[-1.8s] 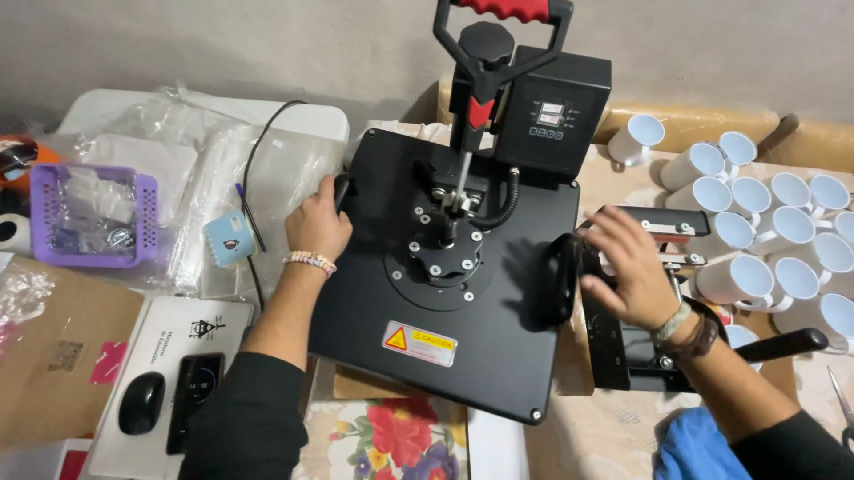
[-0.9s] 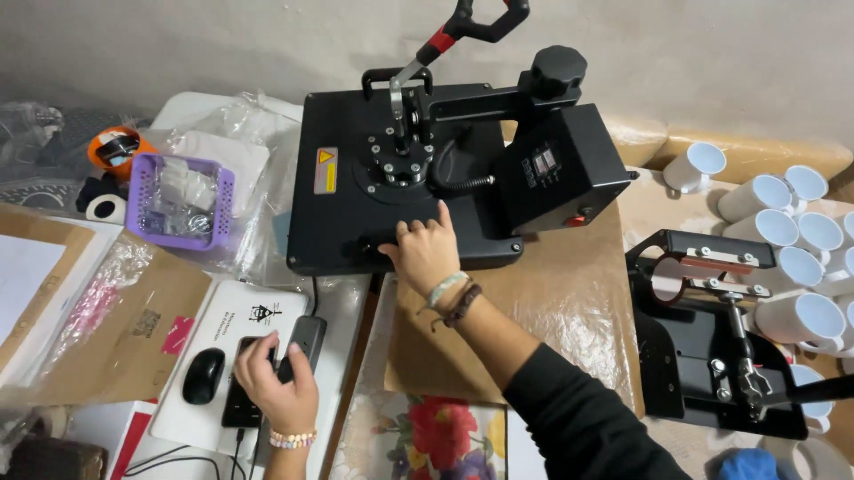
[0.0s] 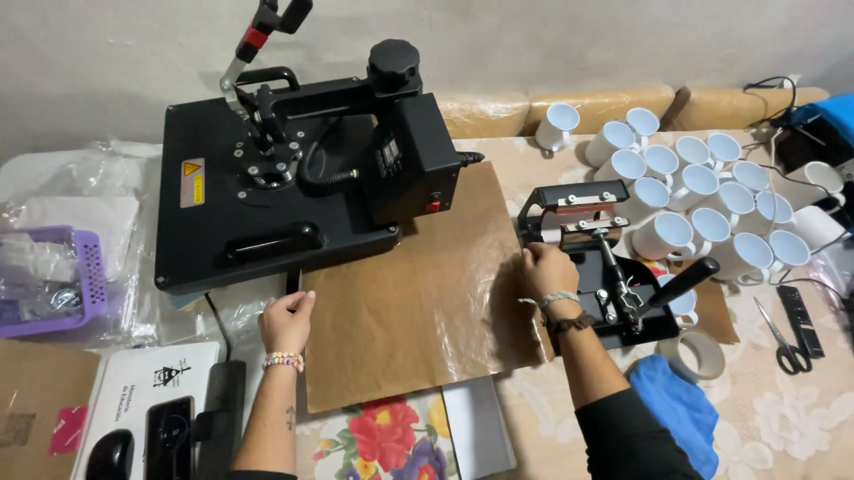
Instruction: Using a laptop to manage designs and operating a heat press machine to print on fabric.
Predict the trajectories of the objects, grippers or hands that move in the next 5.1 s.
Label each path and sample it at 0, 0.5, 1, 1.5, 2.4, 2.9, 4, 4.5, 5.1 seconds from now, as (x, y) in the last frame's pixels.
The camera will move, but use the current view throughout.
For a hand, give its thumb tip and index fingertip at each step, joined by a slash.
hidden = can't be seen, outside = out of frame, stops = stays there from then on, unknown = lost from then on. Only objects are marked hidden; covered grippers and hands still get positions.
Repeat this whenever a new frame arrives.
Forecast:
brown teflon sheet: (416, 291) (416, 292) (419, 292) (423, 298) outside outside (646, 424) stops
left hand: (314, 293)/(304, 296) (308, 294)/(302, 295) (308, 292)/(300, 291) (304, 298)/(295, 299) outside outside (514, 469)/(495, 442) outside/(456, 456) (390, 397)/(386, 378)
right hand: (521, 251)/(525, 248) (519, 251)/(523, 249) (520, 255)/(523, 254) (529, 242)/(530, 243) (827, 450)/(812, 441) (800, 479)/(787, 471) outside unknown

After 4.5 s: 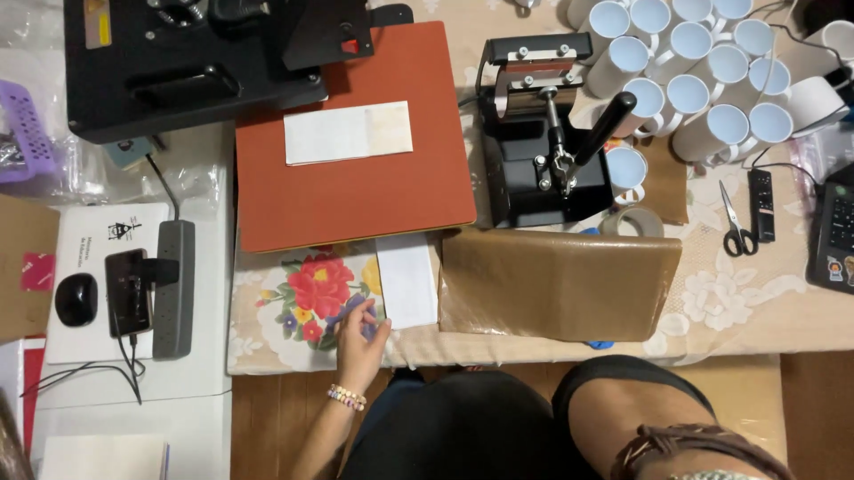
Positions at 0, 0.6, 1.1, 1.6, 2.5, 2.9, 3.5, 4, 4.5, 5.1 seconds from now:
white rectangular fabric piece with transfer paper: (348, 132) (348, 132) (365, 144) (356, 148) (350, 161) (356, 134) (346, 126) stops
left hand: (388, 323)/(377, 304) (298, 238)/(296, 223) (293, 149)/(292, 153) (294, 155)/(293, 162) (283, 181)/(292, 179) (317, 193)/(309, 170) (340, 189)/(318, 157) (362, 236)/(359, 205) (445, 330)/(459, 316) (438, 340)/(456, 336)

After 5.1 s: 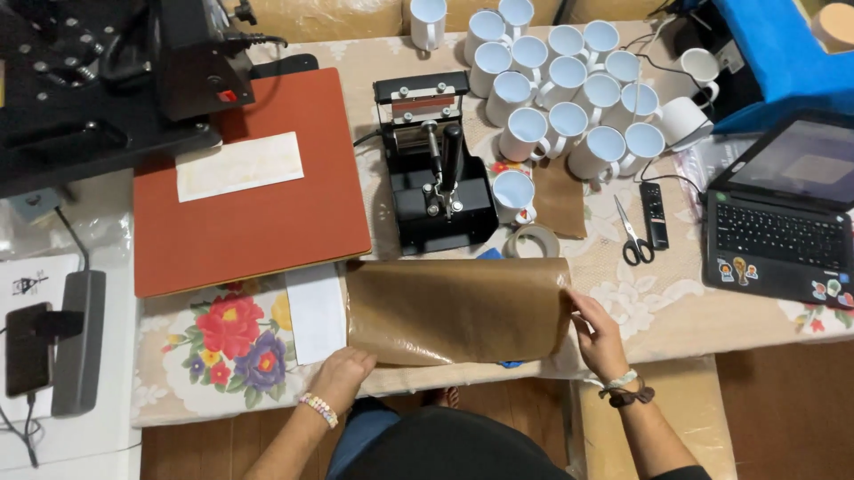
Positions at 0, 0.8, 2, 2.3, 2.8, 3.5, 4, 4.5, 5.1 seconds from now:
black heat press swing head with lever: (73, 77) (73, 77) (73, 77) (73, 77) (73, 77) (73, 77) (73, 77) (90, 84) (138, 156)
brown teflon sheet: (456, 311) (298, 270) (250, 243) (248, 197) (239, 194) (264, 196) (250, 190) stops
left hand: (352, 374)/(369, 368) (109, 358)/(87, 288) (140, 253)/(140, 249) (114, 219)/(99, 208) (131, 288)/(136, 291) (153, 289)/(148, 294) (77, 172)/outside (104, 171)/(50, 134) (229, 251)/(179, 184)
right hand: (583, 324)/(572, 291) (510, 177)/(507, 189) (350, 149)/(356, 153) (349, 107)/(358, 110) (344, 249)/(360, 229) (378, 244)/(394, 231) (343, 243)/(355, 221) (285, 248)/(292, 219) (181, 167)/(245, 134)

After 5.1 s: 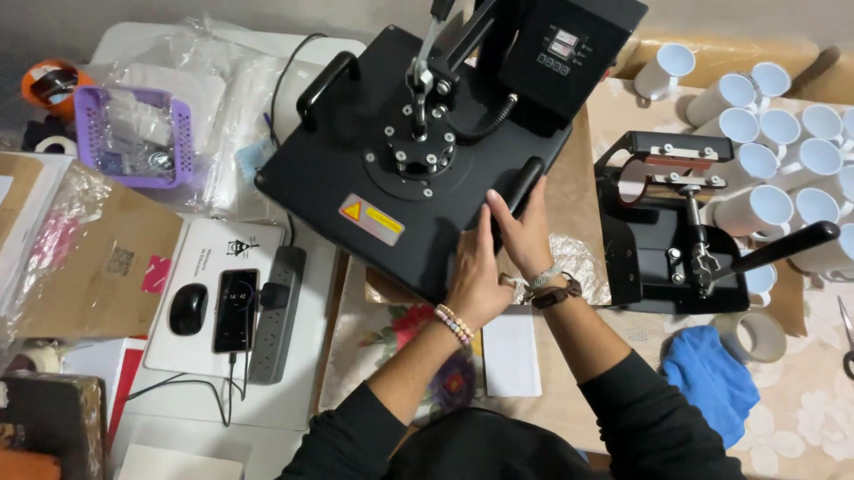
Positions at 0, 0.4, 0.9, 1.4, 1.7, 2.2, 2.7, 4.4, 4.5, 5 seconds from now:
black heat press swing head with lever: (418, 163) (469, 185) (486, 183) (490, 185) (488, 185) (488, 192) (488, 184) (541, 183) stops
left hand: (504, 281)/(486, 207) (420, 174)/(429, 163) (400, 156)/(364, 112) (400, 159)/(369, 120) (390, 164)/(369, 120) (386, 179)/(374, 128) (393, 177)/(377, 125) (621, 398)/(618, 398) (700, 423)/(699, 425) (748, 428)/(768, 397)
right hand: (489, 190)/(541, 166) (571, 193)/(604, 143) (588, 184)/(616, 129) unknown

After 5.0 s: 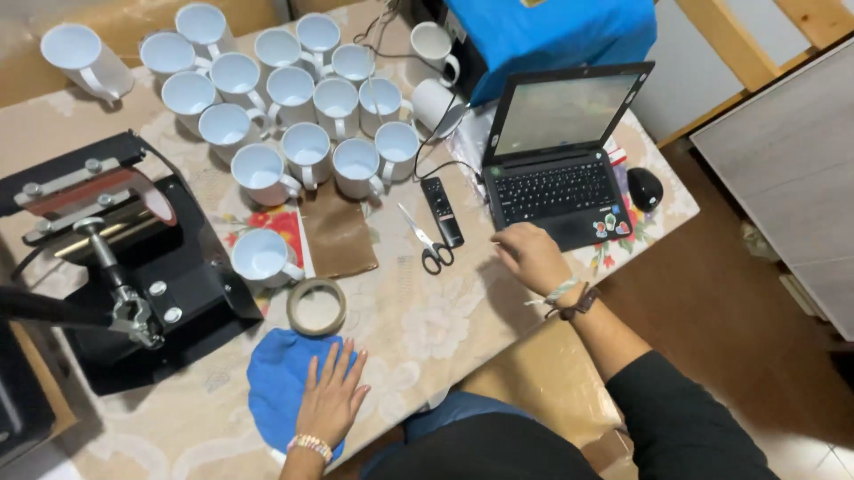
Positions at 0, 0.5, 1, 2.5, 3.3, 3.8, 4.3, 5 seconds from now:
left hand: (369, 389)/(365, 351) (374, 387)/(369, 351) (369, 385)/(355, 354) (536, 266)/(510, 219) stops
right hand: (496, 249)/(493, 241) (639, 201)/(648, 193) (628, 195)/(638, 176) (633, 195)/(640, 179) (631, 195)/(641, 177) (630, 188)/(643, 172) stops

